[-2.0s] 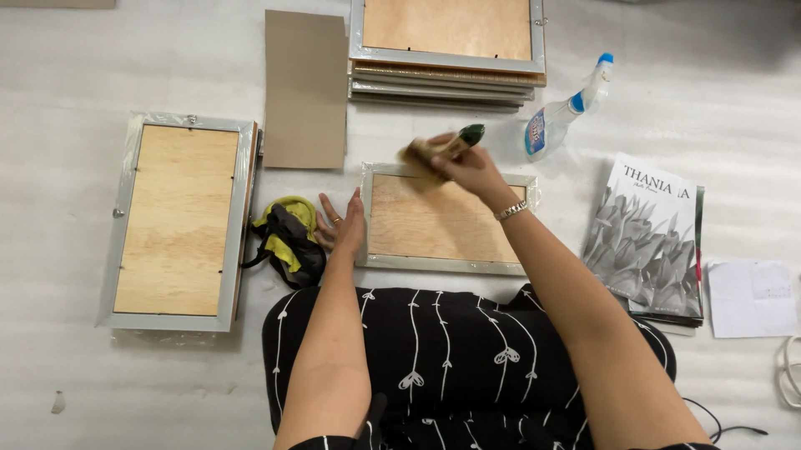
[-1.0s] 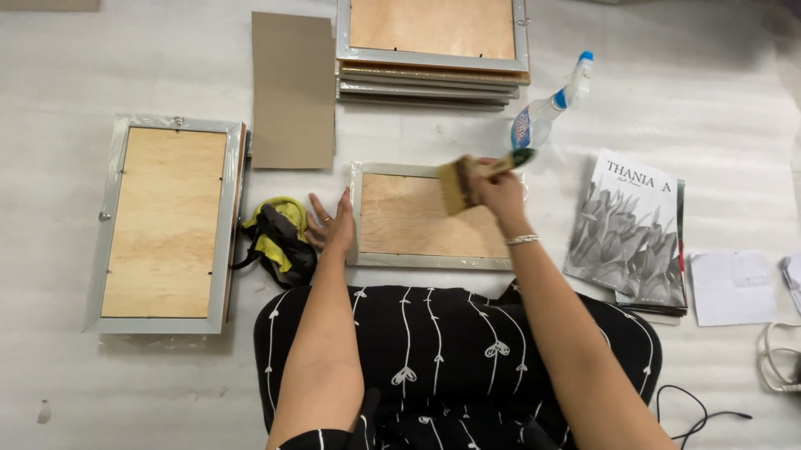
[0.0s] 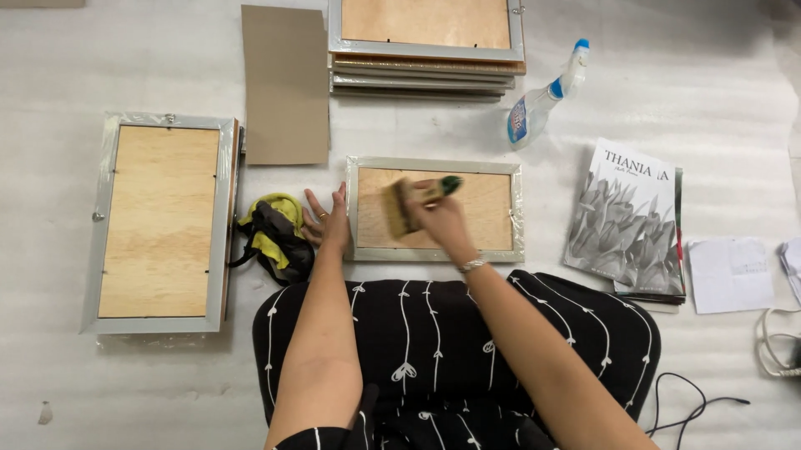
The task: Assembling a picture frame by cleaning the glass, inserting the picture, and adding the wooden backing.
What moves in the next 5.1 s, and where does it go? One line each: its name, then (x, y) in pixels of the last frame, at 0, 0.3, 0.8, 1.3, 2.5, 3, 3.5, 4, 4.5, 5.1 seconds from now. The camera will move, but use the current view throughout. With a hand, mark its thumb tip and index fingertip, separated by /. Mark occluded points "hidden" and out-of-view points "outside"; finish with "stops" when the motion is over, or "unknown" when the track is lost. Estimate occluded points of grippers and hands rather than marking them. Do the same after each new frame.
wide paintbrush with green-tipped handle: (416, 201) (548, 211) (379, 223) (521, 224) (483, 153) (444, 144) (419, 136) (395, 136) (387, 152) (471, 154)
right hand: (402, 201)/(414, 196) (536, 208)/(547, 206) (362, 230)/(367, 210) (506, 225)/(512, 210) (467, 164)/(468, 144) (431, 157)/(434, 138) (407, 149)/(409, 131) (386, 144)/(389, 128) (376, 155)/(385, 145) (455, 157)/(468, 148)

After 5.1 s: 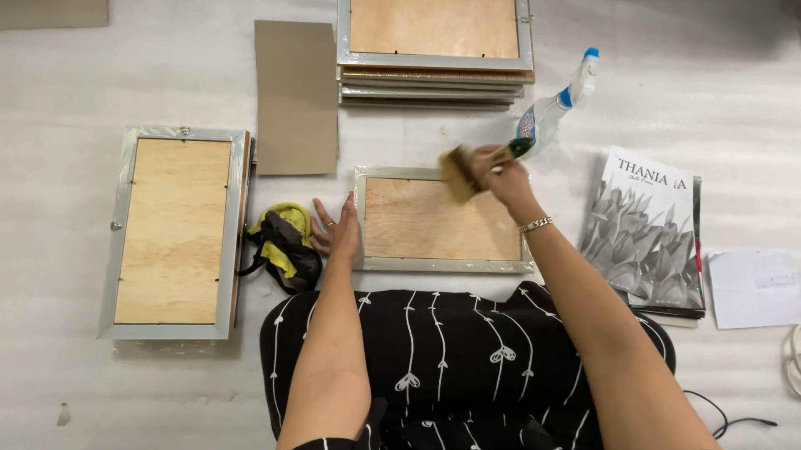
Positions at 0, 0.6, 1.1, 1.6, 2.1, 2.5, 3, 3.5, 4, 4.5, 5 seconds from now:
wide paintbrush with green-tipped handle: (479, 165) (539, 157) (548, 181) (576, 192) (564, 207) stops
gold picture frame with wooden backing: (443, 220) (444, 219) (445, 219) (444, 218) (447, 217) (439, 220) (456, 170) (451, 207) (438, 215) stops
left hand: (352, 201)/(349, 192) (352, 200)/(350, 191) (353, 200)/(350, 191) (359, 204)/(350, 191) (367, 213)/(352, 191) (363, 211)/(348, 199) (349, 186)/(335, 166) (321, 184)/(339, 188) (352, 208)/(346, 205) (357, 214)/(344, 208) (362, 210)/(325, 199)
right hand: (466, 167)/(479, 157) (532, 160)/(537, 142) (541, 188)/(543, 166) (559, 196)/(557, 184) (544, 210)/(537, 198) (514, 224)/(517, 219) (547, 188)/(555, 168) (553, 197)/(543, 197) (520, 211)/(526, 207) (510, 221)/(523, 214) (512, 224)/(526, 216)

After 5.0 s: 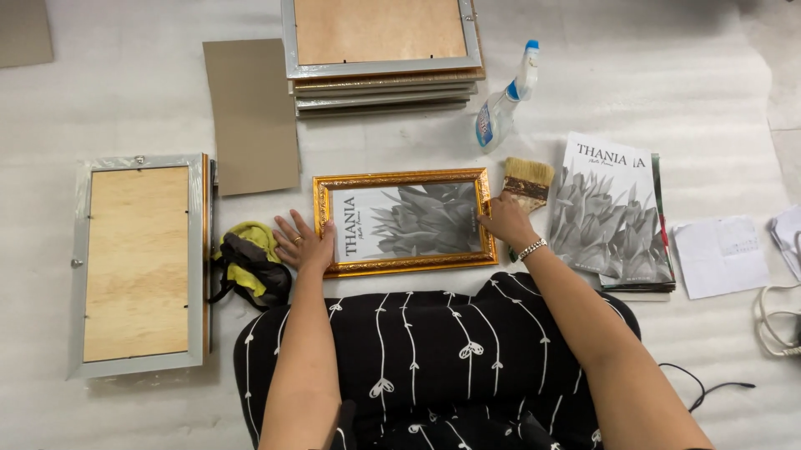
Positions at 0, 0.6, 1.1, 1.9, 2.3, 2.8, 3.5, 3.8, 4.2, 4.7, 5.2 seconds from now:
wide paintbrush with green-tipped handle: (523, 200) (542, 179) (544, 195) (494, 221) (503, 181) (419, 243) (361, 230) (342, 164) (402, 195) (474, 243) (461, 193)
left hand: (330, 219)/(292, 211) (331, 220)/(291, 212) (326, 221)/(286, 212) (326, 222)/(287, 214) (329, 222)/(288, 215) (310, 215)/(299, 218) (287, 221)/(302, 219) (291, 219)/(305, 219) (293, 217)/(306, 217) stops
right hand: (480, 217)/(494, 208) (550, 200)/(565, 221) (532, 195)/(536, 178) (475, 215)/(479, 203) (490, 181)/(502, 146) (416, 252)/(412, 238) (355, 222)/(354, 215) (336, 171)/(336, 137) (414, 201)/(402, 183) (481, 249)/(466, 235) (456, 200)/(455, 178)

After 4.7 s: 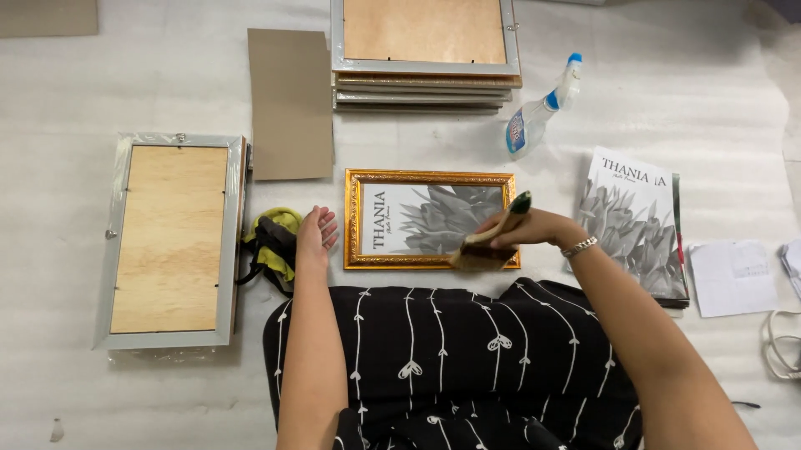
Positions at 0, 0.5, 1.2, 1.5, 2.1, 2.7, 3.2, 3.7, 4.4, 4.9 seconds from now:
wide paintbrush with green-tipped handle: (491, 238) (483, 190) (425, 225) (444, 155) (406, 158) (384, 153) (431, 178) (503, 183) (522, 204) (377, 224)
left hand: (315, 207)/(325, 209) (316, 204)/(326, 207) (318, 203)/(328, 207) (318, 204)/(328, 207) (318, 203)/(328, 207) (318, 202)/(329, 205) (321, 201)/(330, 205) (322, 205)/(331, 208) (321, 207)/(330, 213) (312, 238)/(321, 234)
right hand: (493, 249)/(479, 234) (473, 199)/(472, 179) (422, 232)/(413, 217) (434, 163)/(437, 144) (399, 171)/(396, 151) (377, 157)/(378, 136) (423, 172)/(430, 157) (487, 175)/(497, 163) (517, 200)/(522, 183) (376, 220)/(378, 203)

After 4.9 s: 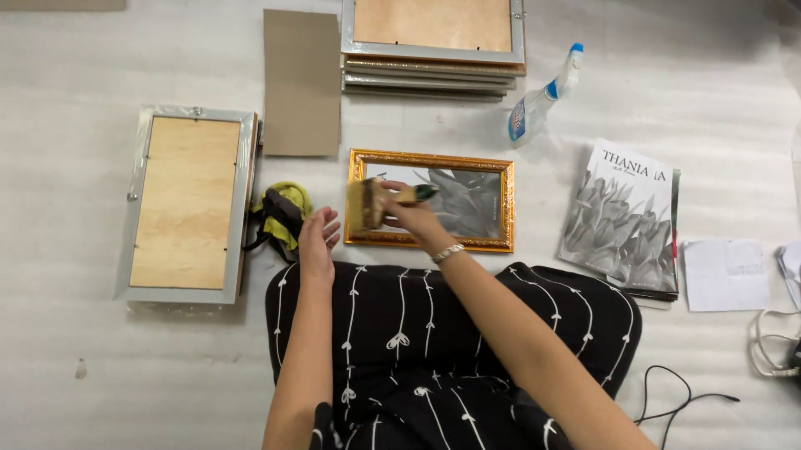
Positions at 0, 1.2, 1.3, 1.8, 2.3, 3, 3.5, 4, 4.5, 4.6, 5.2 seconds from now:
wide paintbrush with green-tipped handle: (383, 201) (437, 225) (486, 232) (366, 227) (539, 208) (475, 204) (374, 202) (515, 188) (414, 180) (462, 184) (370, 199)
left hand: (319, 213)/(328, 209) (305, 215)/(318, 211) (309, 214)/(322, 211) (311, 219)/(324, 217) (323, 219)/(336, 219) (322, 222)/(333, 223) stops
right hand: (381, 197)/(385, 181) (439, 231)/(438, 216) (488, 238)/(484, 220) (362, 236)/(360, 215) (531, 208)/(534, 199) (473, 203)/(486, 195) (368, 205)/(369, 188) (500, 187)/(507, 188) (409, 178)/(414, 174) (460, 184)/(458, 170) (364, 203)/(363, 189)

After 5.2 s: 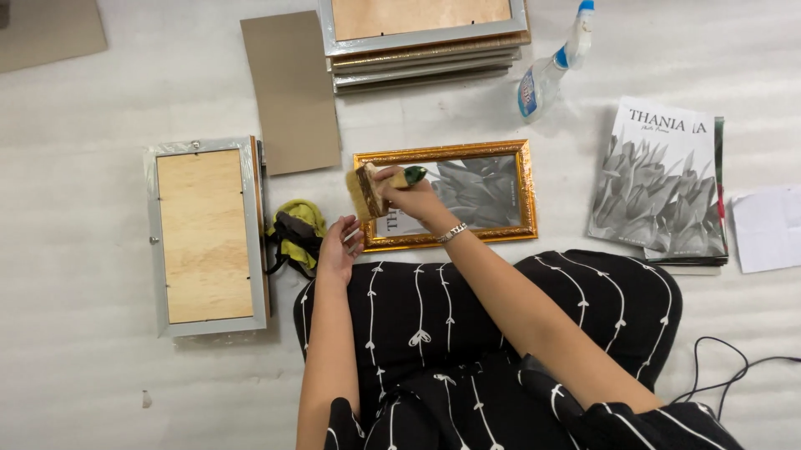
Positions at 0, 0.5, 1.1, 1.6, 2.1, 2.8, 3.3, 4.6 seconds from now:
wide paintbrush with green-tipped handle: (382, 186) (539, 171) (497, 194) (390, 229) (557, 174) (476, 186) (471, 151) (390, 217)
right hand: (375, 191)/(373, 178) (527, 168)/(531, 163) (495, 199)/(489, 184) (389, 238)/(382, 221) (549, 184)/(557, 166) (476, 182)/(473, 173) (463, 153)/(469, 147) (382, 214)/(389, 206)

